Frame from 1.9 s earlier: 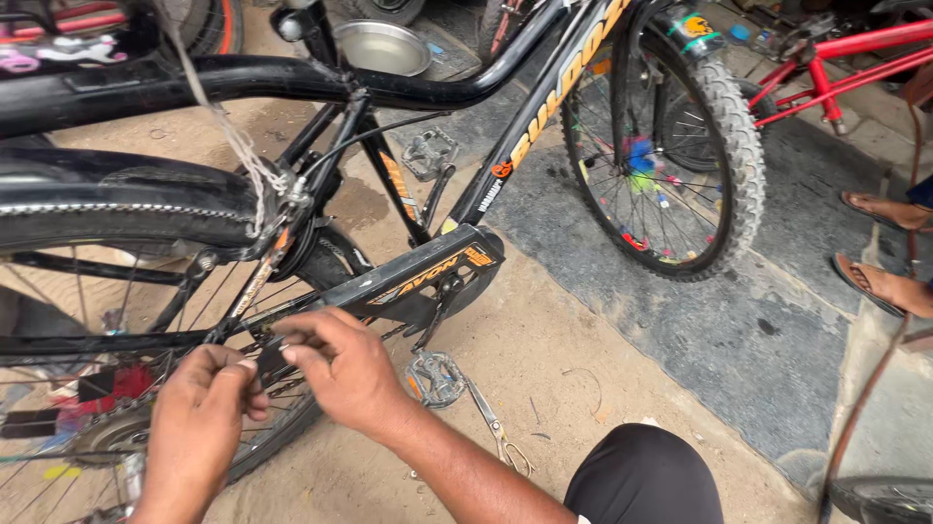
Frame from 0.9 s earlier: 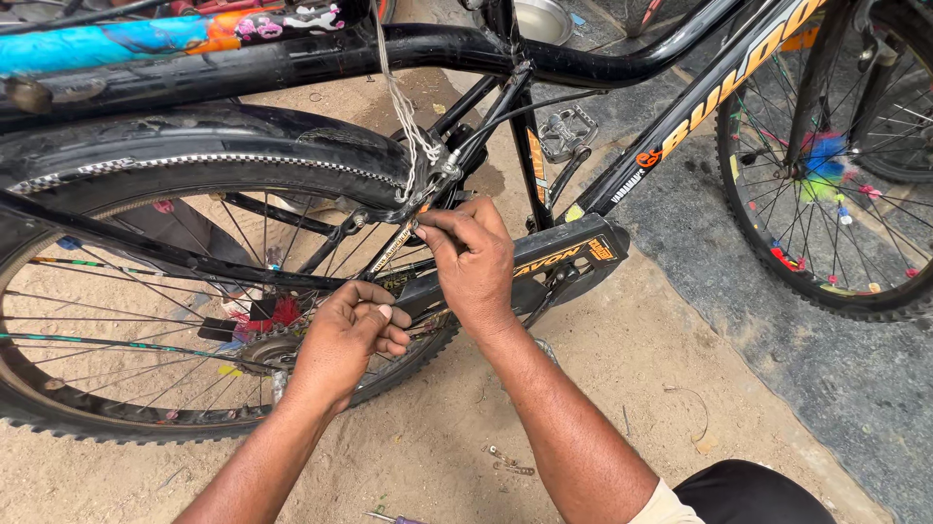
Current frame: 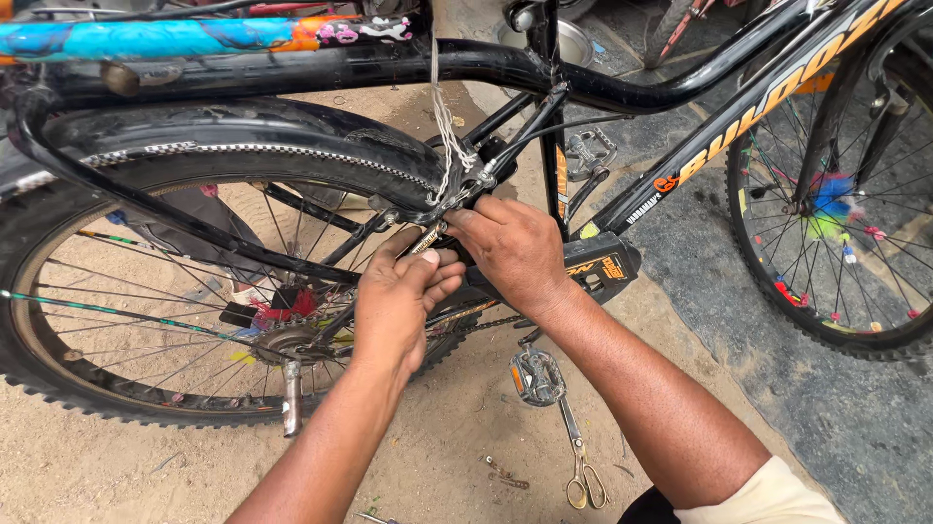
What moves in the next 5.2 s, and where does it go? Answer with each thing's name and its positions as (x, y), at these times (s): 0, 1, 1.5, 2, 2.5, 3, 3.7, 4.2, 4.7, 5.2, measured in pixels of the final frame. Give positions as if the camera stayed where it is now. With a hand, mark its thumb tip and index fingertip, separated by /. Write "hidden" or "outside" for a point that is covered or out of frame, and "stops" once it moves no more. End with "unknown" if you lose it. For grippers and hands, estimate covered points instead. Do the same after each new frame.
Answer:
left hand: (425, 251)/(418, 230) (384, 237)/(395, 230) (420, 249)/(412, 221) (417, 249)/(400, 223) (417, 232)/(409, 223) (418, 240)/(406, 223) (405, 414)/(419, 401) (427, 376)/(431, 374) stops
right hand: (451, 233)/(451, 215) (449, 222)/(447, 210) (441, 220)/(426, 214) (436, 222)/(429, 211) (439, 221)/(434, 214) (445, 220)/(431, 219) (434, 220)/(406, 224) (433, 227)/(408, 229) (423, 228)/(405, 229) (420, 227)/(399, 227)

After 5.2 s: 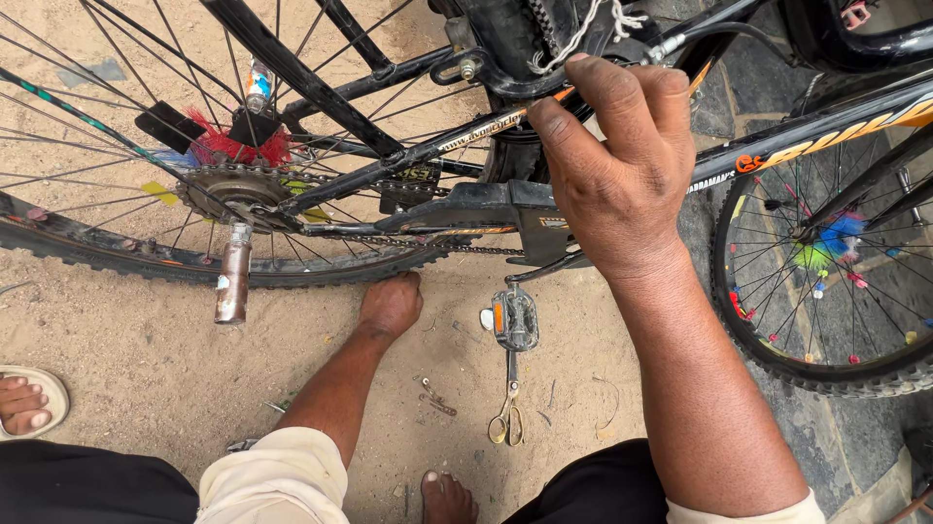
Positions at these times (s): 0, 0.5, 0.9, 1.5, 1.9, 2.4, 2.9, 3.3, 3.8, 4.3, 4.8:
small metal screw: hidden hidden (551, 104) (551, 105) (559, 113) (566, 109) (567, 108) (569, 106) (569, 104) (570, 112) (558, 111)
left hand: (412, 295)/(410, 290) (500, 195)/(494, 185) (538, 108)/(538, 94) (540, 130)/(538, 95) (559, 172)/(542, 106) (555, 165)/(551, 102) (553, 162)/(554, 94) (552, 168)/(550, 97) (552, 169)/(556, 91) (552, 175)/(554, 95) (544, 173)/(541, 98)
right hand: (556, 126)/(541, 115) (550, 121)/(549, 115) (577, 116)/(573, 99) (561, 115)/(566, 90) (570, 122)/(576, 96) (568, 120)/(574, 90) (571, 118)/(578, 91) (577, 112)/(586, 90) (574, 118)/(584, 90) (575, 117)/(585, 91) (567, 118)/(578, 91)

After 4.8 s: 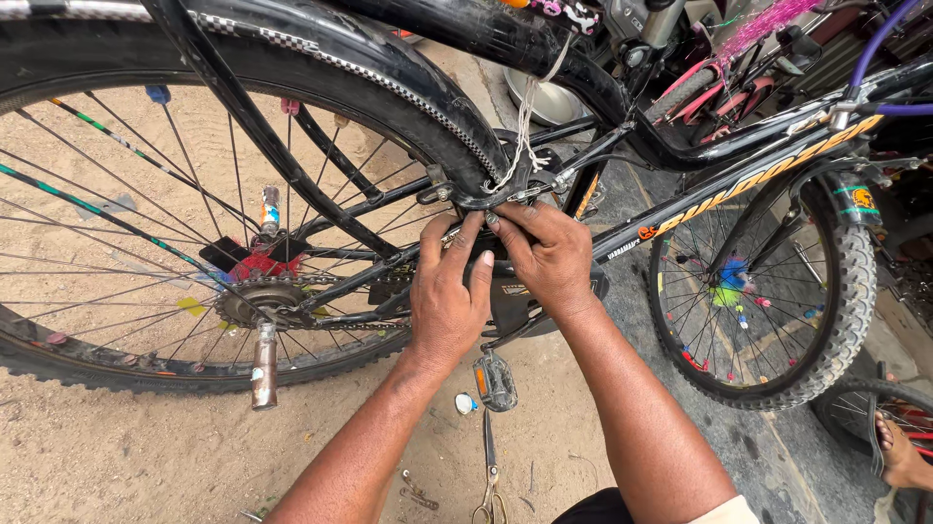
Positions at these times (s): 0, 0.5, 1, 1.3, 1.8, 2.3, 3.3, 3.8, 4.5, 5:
purple-handled screwdriver: (252, 515) (252, 515) (252, 515) (252, 515) hidden hidden hidden hidden hidden (369, 432)
left hand: (487, 258)/(479, 212) (481, 254)/(482, 212) (487, 256)/(481, 210) (485, 247)/(482, 210) (491, 252)/(482, 208) (485, 248)/(482, 207) (473, 240)/(470, 218) unknown
right hand: (498, 222)/(502, 206) (497, 224)/(500, 209) (498, 223)/(504, 208) (499, 222)/(502, 207) (497, 223)/(501, 210) (496, 220)/(498, 204) (505, 267)/(507, 250) (372, 515)/(366, 505) outside (389, 458)/(392, 429)

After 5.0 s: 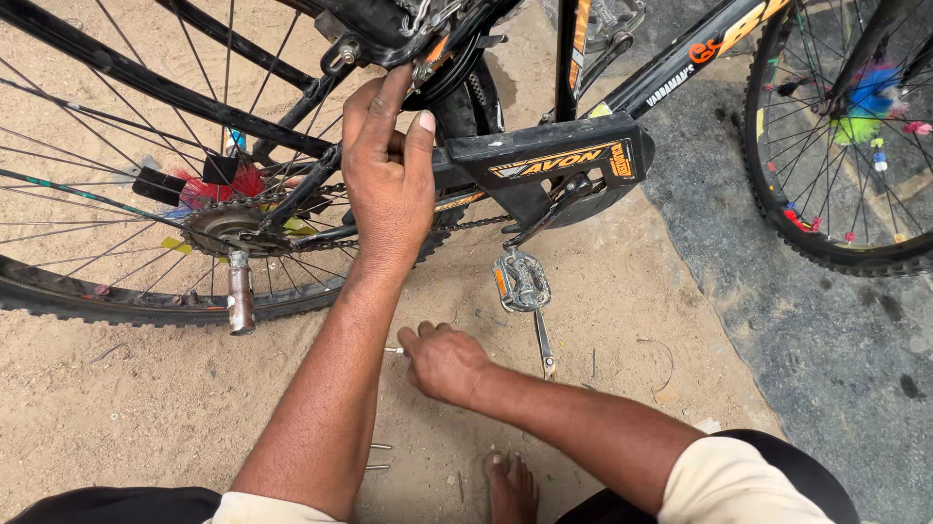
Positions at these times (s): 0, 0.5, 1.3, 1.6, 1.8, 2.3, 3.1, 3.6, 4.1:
purple-handled screwdriver: (402, 351) (558, 116) (505, 110) (510, 117) (511, 116) (540, 45) (517, 62) outside outside
small metal screw: (421, 71) (421, 71) (424, 74) (421, 77) (424, 74) (440, 66) (439, 77) (434, 79) (434, 87)
left hand: (424, 120)/(405, 66) (439, 115)/(402, 67) (431, 108)/(403, 77) (432, 112)/(404, 79) (430, 103)/(405, 71) (436, 103)/(421, 65) (438, 112)/(425, 73) (429, 123)/(419, 83) (428, 131)/(417, 78)
right hand: (418, 372)/(419, 345) (511, 161)/(518, 116) (485, 173)/(478, 124) (489, 171)/(474, 126) (486, 159)/(485, 117) (494, 136)/(505, 105) (492, 142)/(491, 130) (500, 130)/(483, 134) (496, 137)/(479, 156)

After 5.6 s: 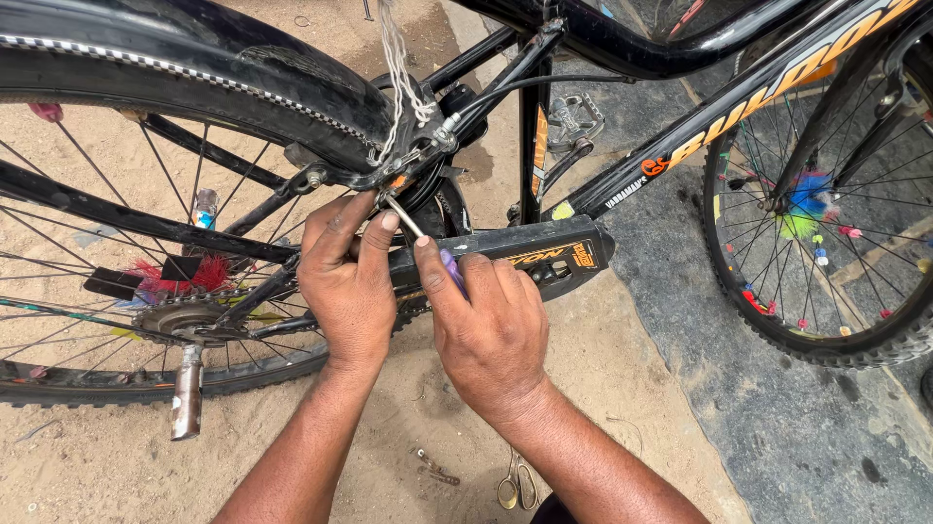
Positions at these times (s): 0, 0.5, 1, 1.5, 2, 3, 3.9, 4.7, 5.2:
purple-handled screwdriver: (434, 250) (431, 257) (409, 260) (392, 241) (419, 243) (410, 232) (433, 258) (426, 352) (386, 451)
left hand: (393, 219)/(380, 198) (398, 221)/(380, 195) (381, 222)/(380, 196) (401, 223)/(381, 200) (397, 219)/(379, 197) (387, 215)/(374, 188) (388, 223)/(373, 179) (375, 211)/(367, 194) (341, 276)/(324, 256)
right hand: (440, 286)/(424, 239) (428, 285)/(433, 242) (445, 248)/(420, 256) (433, 281)/(433, 246) (437, 284)/(422, 239) (423, 265)/(432, 224) (430, 241)/(418, 211) (435, 370)/(428, 355) (411, 462)/(400, 446)

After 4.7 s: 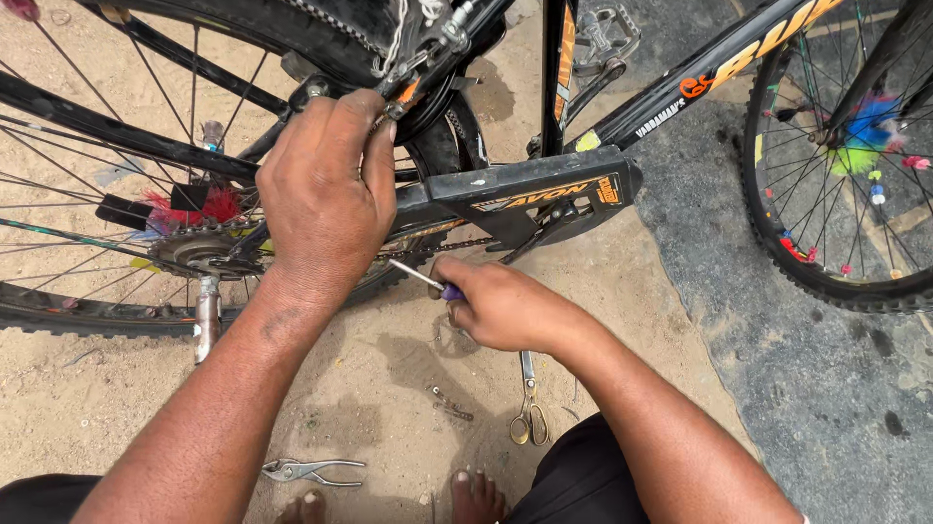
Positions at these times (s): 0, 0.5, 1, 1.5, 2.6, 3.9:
purple-handled screwdriver: (440, 287) (404, 388) (359, 394) stops
metal slip-joint pliers: (311, 470) (311, 470) (282, 475) (318, 383) (422, 159) (412, 185)
left hand: (382, 131)/(372, 110) (350, 208)/(330, 185) (358, 221)/(332, 166) (359, 200)/(340, 114) (400, 150)/(390, 148) (365, 131)/(318, 91)
right hand: (452, 309)/(444, 294) (430, 400)/(419, 385) (317, 491)/(312, 470) (371, 406)/(365, 394) (449, 194)/(443, 208) (422, 207)/(401, 211)

